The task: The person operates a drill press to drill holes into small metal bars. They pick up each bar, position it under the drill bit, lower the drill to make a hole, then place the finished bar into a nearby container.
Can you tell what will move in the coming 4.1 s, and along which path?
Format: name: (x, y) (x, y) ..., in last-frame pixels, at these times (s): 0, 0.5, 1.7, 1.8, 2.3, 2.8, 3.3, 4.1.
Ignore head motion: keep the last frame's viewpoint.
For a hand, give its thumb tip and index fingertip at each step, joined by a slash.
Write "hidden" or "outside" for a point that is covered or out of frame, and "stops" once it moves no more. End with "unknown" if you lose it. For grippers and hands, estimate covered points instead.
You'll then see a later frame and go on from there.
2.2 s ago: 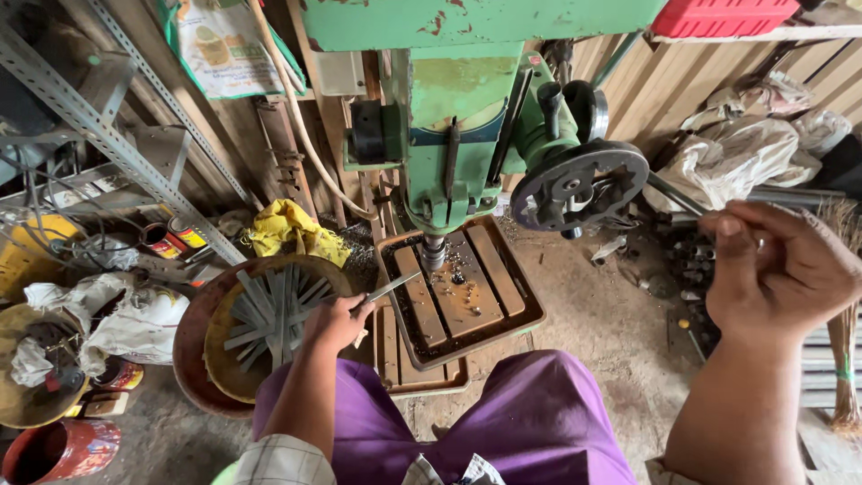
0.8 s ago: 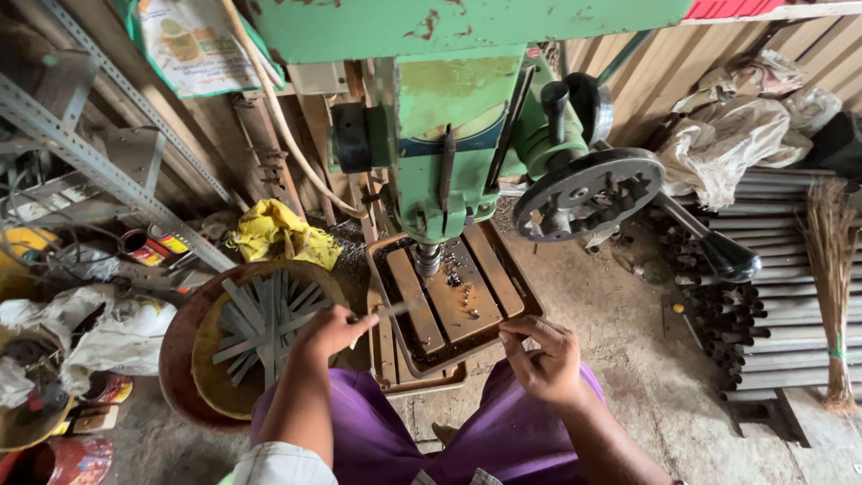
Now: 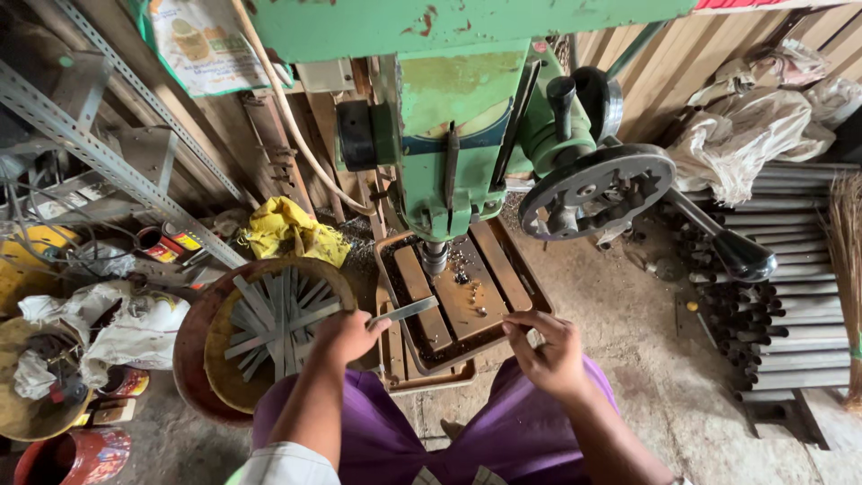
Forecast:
left hand: (388, 319)/(367, 326) (388, 311)/(380, 303) (385, 309)/(381, 299) (385, 309)/(382, 299) (384, 309)/(380, 300) (383, 311)/(378, 295) (384, 310)/(377, 309) (383, 309)/(381, 305)
right hand: (511, 325)/(506, 321) (635, 228)/(645, 228) (607, 242)/(600, 227) (607, 243)/(601, 220) (604, 239)/(595, 217) (588, 237)/(585, 240) (586, 229)/(597, 239) (586, 230)/(592, 233)

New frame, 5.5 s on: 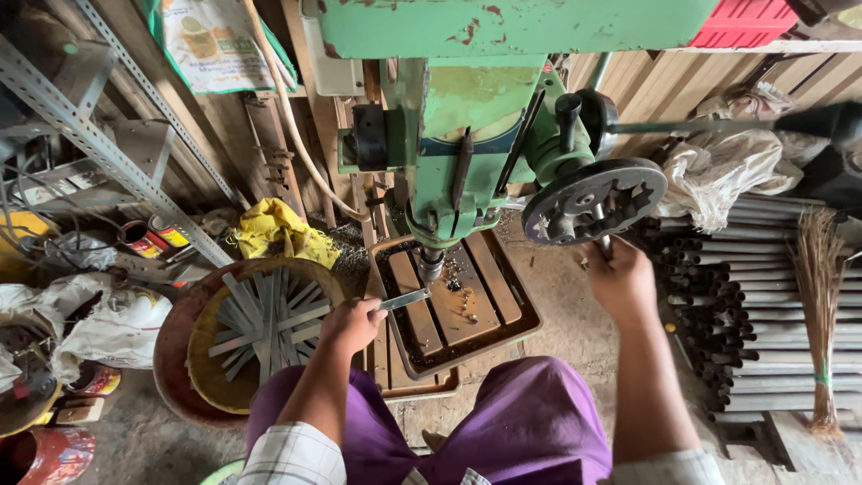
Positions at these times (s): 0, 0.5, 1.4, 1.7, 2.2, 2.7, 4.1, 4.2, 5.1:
flat grey metal bar: (393, 303) (327, 285) (370, 295) (392, 303) stops
left hand: (383, 313)/(379, 315) (332, 287)/(329, 291) (368, 299)/(352, 305) (393, 308)/(382, 312) stops
right hand: (589, 246)/(588, 244) (607, 251)/(611, 261) (593, 255)/(605, 262) (590, 253)/(604, 265) (588, 254)/(601, 263) (587, 256)/(598, 263) (589, 238)/(595, 246) stops

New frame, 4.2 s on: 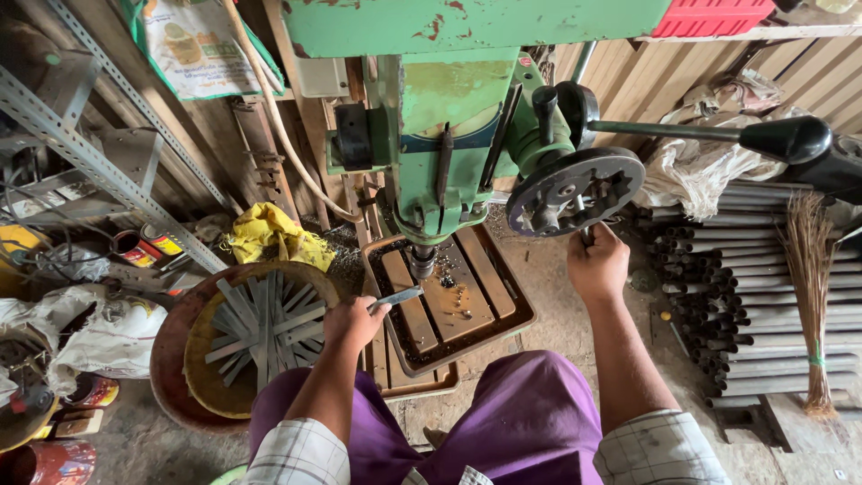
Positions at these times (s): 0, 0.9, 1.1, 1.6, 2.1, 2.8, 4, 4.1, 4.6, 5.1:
flat grey metal bar: (385, 302) (382, 302) (383, 303) (378, 305) (391, 325) (293, 285) outside outside hidden hidden
left hand: (388, 305)/(376, 309) (389, 306)/(376, 310) (389, 305)/(376, 306) (388, 304)/(374, 301) (397, 323)/(379, 322) (306, 300)/(296, 306) (269, 356)/(267, 357) (270, 361)/(272, 362) (271, 371)/(265, 374) (262, 365)/(257, 365)
right hand: (576, 231)/(583, 240) (572, 230)/(579, 238) (569, 228)/(577, 235) (573, 237)/(579, 234) (617, 245)/(629, 229) (425, 323)/(420, 308) (284, 357)/(280, 343) stops

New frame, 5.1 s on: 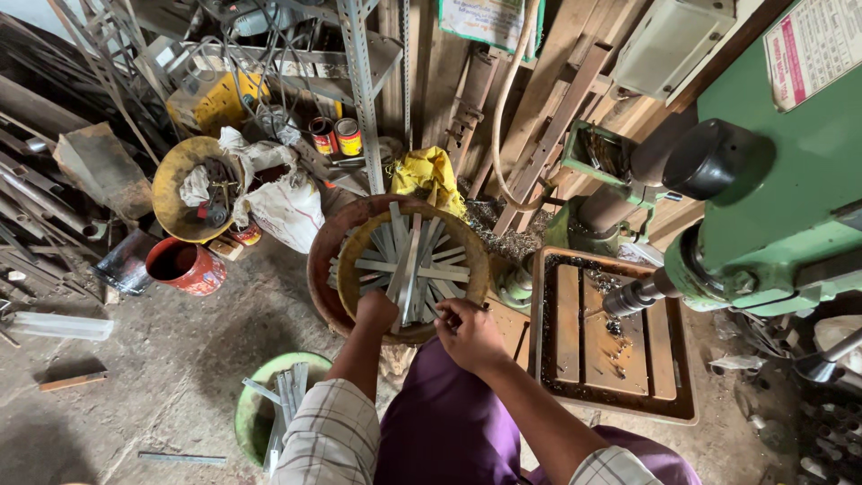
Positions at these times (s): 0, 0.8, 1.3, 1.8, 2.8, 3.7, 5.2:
flat grey metal bar: (403, 269) (490, 259) (542, 312) (541, 313) (540, 313) (550, 316) (552, 333)
left hand: (391, 300)/(385, 296) (471, 279)/(463, 277) (507, 309)/(498, 305) (518, 307)/(499, 293) (515, 305)/(498, 294) (535, 319)/(530, 311) (534, 338)/(530, 329)
right hand: (438, 320)/(439, 307) (571, 355)/(572, 336) outside outside (856, 382)/(847, 402) (854, 376)/(843, 397) outside

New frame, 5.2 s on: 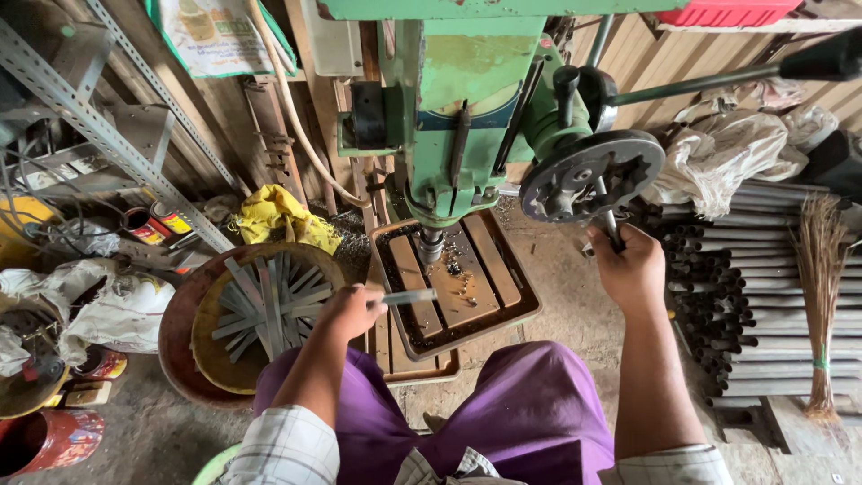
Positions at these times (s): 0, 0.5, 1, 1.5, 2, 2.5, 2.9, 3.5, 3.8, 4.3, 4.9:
flat grey metal bar: (399, 298) (356, 260) (340, 259) (386, 286) (396, 287) stops
left hand: (384, 310)/(380, 304) (340, 278)/(342, 279) (349, 261)/(348, 275) (373, 298)/(377, 285) (384, 297)/(385, 286) stops
right hand: (592, 232)/(601, 248) (591, 231)/(607, 252) (592, 231)/(596, 237) (587, 230)/(594, 243) (590, 231)/(592, 242) (589, 230)/(593, 242) (590, 231)/(597, 245) (588, 223)/(598, 245) (587, 222)/(591, 239) (583, 218)/(588, 234) (581, 219)/(584, 234)

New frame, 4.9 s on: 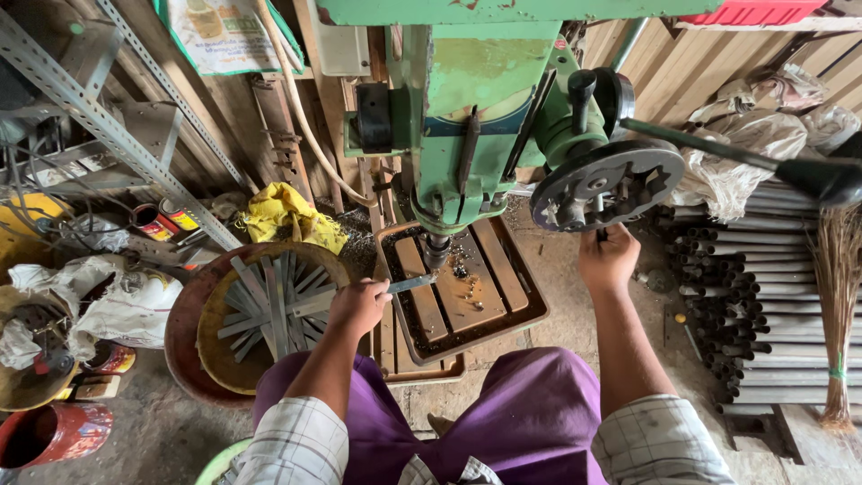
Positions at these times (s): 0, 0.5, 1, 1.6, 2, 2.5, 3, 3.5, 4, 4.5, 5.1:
flat grey metal bar: (400, 286) (397, 287) (366, 260) (283, 395) outside hidden hidden hidden hidden hidden hidden
flat grey metal bar: hidden hidden hidden hidden (245, 312) (237, 291) (215, 306) (311, 270) (394, 290) stops
left hand: (389, 295)/(388, 286) (387, 298)/(385, 287) (361, 271)/(358, 278) (252, 371)/(238, 368) (205, 444)/(187, 448) (275, 321)/(273, 331) (271, 337)/(261, 337) (310, 286)/(311, 271) (368, 296)/(360, 294) stops
right hand: (589, 220)/(593, 236) (615, 241)/(617, 246) (644, 242)/(652, 234) (457, 307)/(455, 301) (291, 342)/(290, 333) (302, 338)/(302, 332) (304, 339)/(304, 332) (387, 315)/(380, 305) (749, 182)/(743, 171) (632, 243)/(623, 238) (600, 224)/(608, 242)

